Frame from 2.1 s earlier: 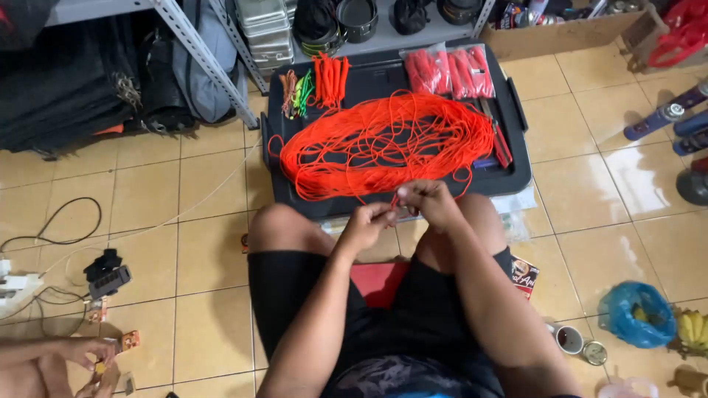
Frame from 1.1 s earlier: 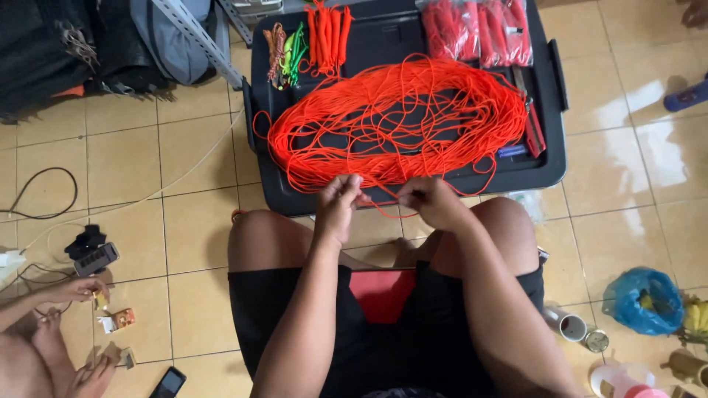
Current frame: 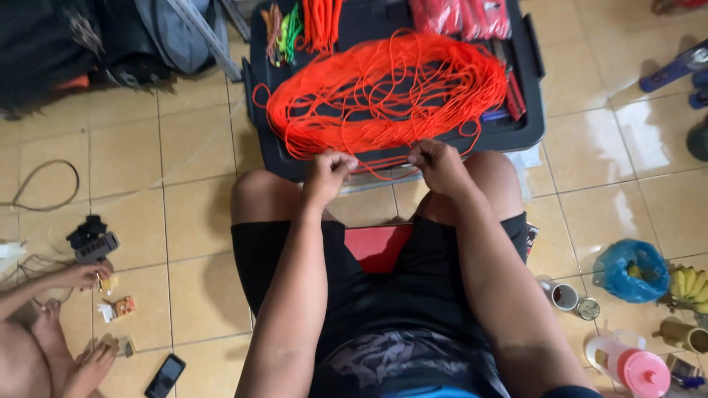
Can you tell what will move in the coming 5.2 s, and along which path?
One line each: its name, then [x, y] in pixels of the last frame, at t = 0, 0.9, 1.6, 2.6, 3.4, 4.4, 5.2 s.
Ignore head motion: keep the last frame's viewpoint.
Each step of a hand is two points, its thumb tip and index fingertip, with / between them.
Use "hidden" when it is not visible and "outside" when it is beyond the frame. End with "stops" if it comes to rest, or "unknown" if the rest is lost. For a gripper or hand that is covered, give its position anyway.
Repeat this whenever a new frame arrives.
short length of orange cord: [383, 166] [387, 162] [350, 170] [356, 177] [378, 152] [393, 170] [392, 159]
left hand: [355, 162]/[356, 163] [355, 151]/[354, 161] [303, 137]/[312, 147] [303, 140]/[317, 151] [336, 141]/[336, 143] [383, 172]/[392, 171] [366, 163]/[368, 155]
right hand: [408, 158]/[411, 158] [421, 141]/[425, 149] [371, 178]/[373, 182] [371, 180]/[368, 178] [413, 146]/[414, 144] [398, 171]/[398, 164] [417, 151]/[418, 152]

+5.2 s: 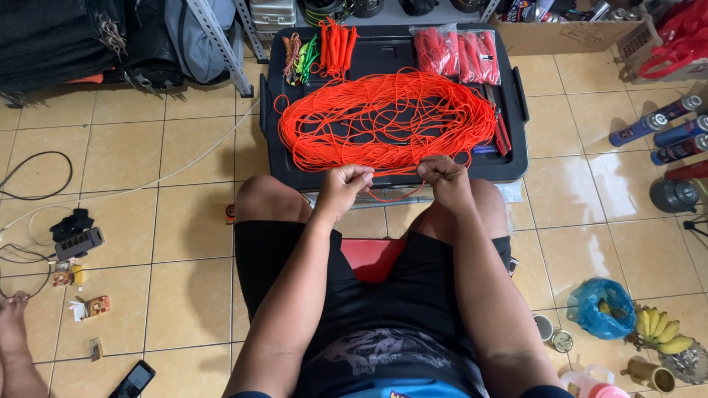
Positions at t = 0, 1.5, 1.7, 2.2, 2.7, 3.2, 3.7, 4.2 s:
short length of orange cord: [395, 174] [383, 182] [383, 180] [380, 187] [389, 186] [391, 181] stops
left hand: [371, 174]/[373, 168] [377, 176]/[375, 170] [371, 172]/[367, 166] [362, 191]/[359, 183] [391, 188]/[392, 191] [381, 184]/[388, 187] [385, 183]/[390, 187] [390, 190]/[394, 193]
right hand: [418, 169]/[418, 170] [390, 184]/[385, 177] [399, 184]/[395, 176] [402, 182]/[401, 175] [391, 186]/[388, 181] [392, 189]/[392, 171] [392, 182]/[394, 166] [394, 180]/[389, 169]

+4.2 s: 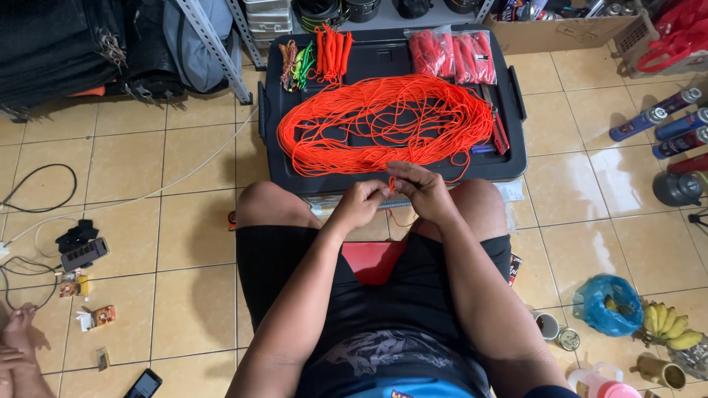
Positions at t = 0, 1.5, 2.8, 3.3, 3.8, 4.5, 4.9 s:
short length of orange cord: [392, 185] [387, 197] [386, 172] [384, 171] [384, 171] [401, 205] [396, 209]
left hand: [388, 192]/[392, 195] [384, 208]/[388, 214] [364, 169]/[362, 164] [359, 167]/[357, 163] [362, 167]/[360, 162] [397, 195]/[394, 196] [381, 187]/[385, 184]
right hand: [392, 183]/[386, 171] [407, 176]/[405, 172] [410, 172]/[408, 168] [409, 172]/[407, 169] [409, 173]/[408, 169] [398, 172]/[375, 156] [373, 202]/[364, 179]

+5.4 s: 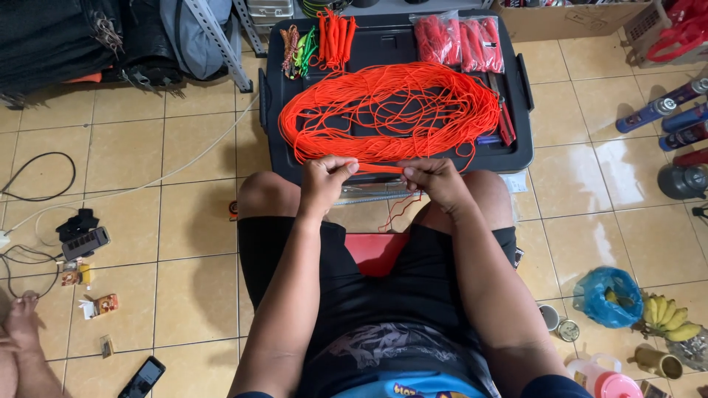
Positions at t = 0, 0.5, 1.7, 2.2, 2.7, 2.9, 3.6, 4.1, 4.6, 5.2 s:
short length of orange cord: [379, 169] [380, 161] [383, 135] [387, 133] [393, 158] [408, 175] [368, 154] [375, 154] [399, 150] [401, 142]
left hand: [359, 164]/[358, 159] [355, 160]/[353, 155] [365, 142]/[376, 144] [360, 132]/[362, 126] [385, 147]/[387, 146] [398, 161]/[401, 164] [344, 150]/[346, 147] [348, 160]/[351, 153] [415, 156]/[414, 95] [387, 149]/[392, 138]
right hand: [403, 174]/[399, 165] [405, 160]/[408, 152] [400, 125]/[399, 118] [414, 130]/[416, 121] [410, 134]/[401, 122] [403, 152]/[349, 110] [393, 155]/[386, 147] [397, 148]/[396, 138] [391, 149]/[385, 146] [420, 135]/[417, 127]

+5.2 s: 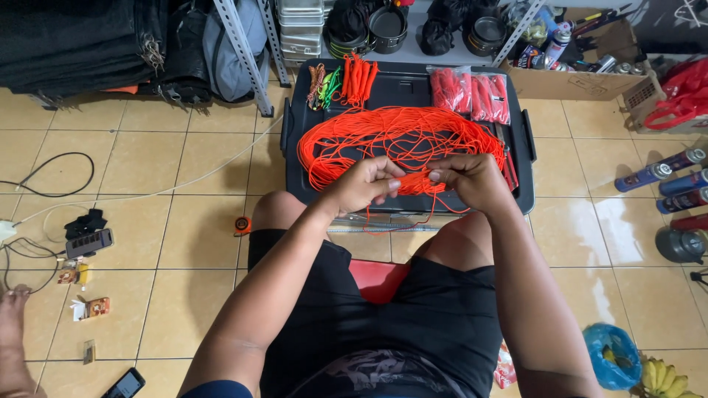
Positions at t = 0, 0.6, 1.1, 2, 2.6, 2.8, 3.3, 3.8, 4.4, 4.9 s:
short length of orange cord: [413, 180] [410, 176] [406, 180] [414, 179] [411, 176] [409, 175] [408, 176] [407, 204] [386, 200] [383, 212]
left hand: [399, 185]/[405, 175] [386, 172]/[390, 167] [385, 201]/[386, 171] [397, 183]/[405, 174] [385, 182]/[391, 171] [384, 175]/[390, 168] [384, 175]/[386, 172] [395, 193]/[396, 194] [371, 196]/[373, 199] [364, 211]/[366, 213]
right hand: [431, 176]/[429, 168] [436, 174]/[434, 166] [432, 176]/[430, 170] [432, 176]/[430, 172] [434, 175]/[433, 170] [435, 175]/[434, 168] [434, 176]/[432, 169] [434, 179]/[423, 165] [398, 201]/[391, 199] [403, 211]/[402, 204]

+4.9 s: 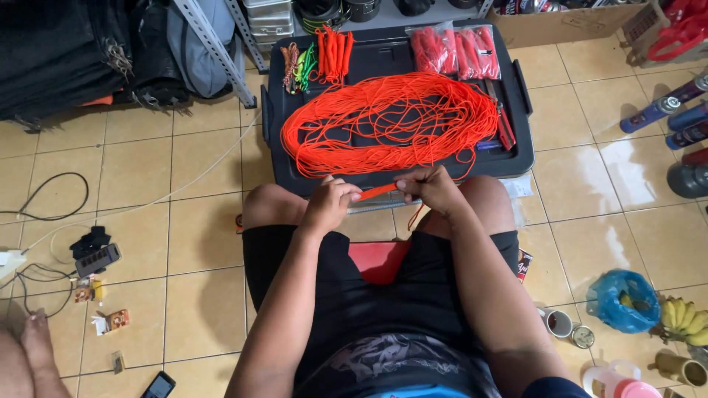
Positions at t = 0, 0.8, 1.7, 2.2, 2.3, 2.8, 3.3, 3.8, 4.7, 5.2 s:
short length of orange cord: [377, 191] [372, 212] [402, 175] [397, 170] [397, 170] [395, 170] [397, 169] [400, 168] [405, 174] [406, 168]
left hand: [357, 194]/[360, 195] [393, 158]/[405, 152] [390, 177]/[394, 178] [375, 168]/[378, 164] [374, 169]/[376, 164] [373, 165]/[372, 159] [376, 175]/[374, 167] [378, 176]/[370, 172] [369, 189]/[371, 189] [380, 175]/[371, 175]
right hand: [398, 187]/[396, 180] [390, 199]/[388, 193] [414, 174]/[412, 168] [418, 170]/[417, 163] [418, 170]/[416, 164] [418, 170]/[417, 164] [421, 167]/[421, 161] [427, 165]/[428, 159] [431, 166]/[431, 160] [433, 167]/[433, 159]

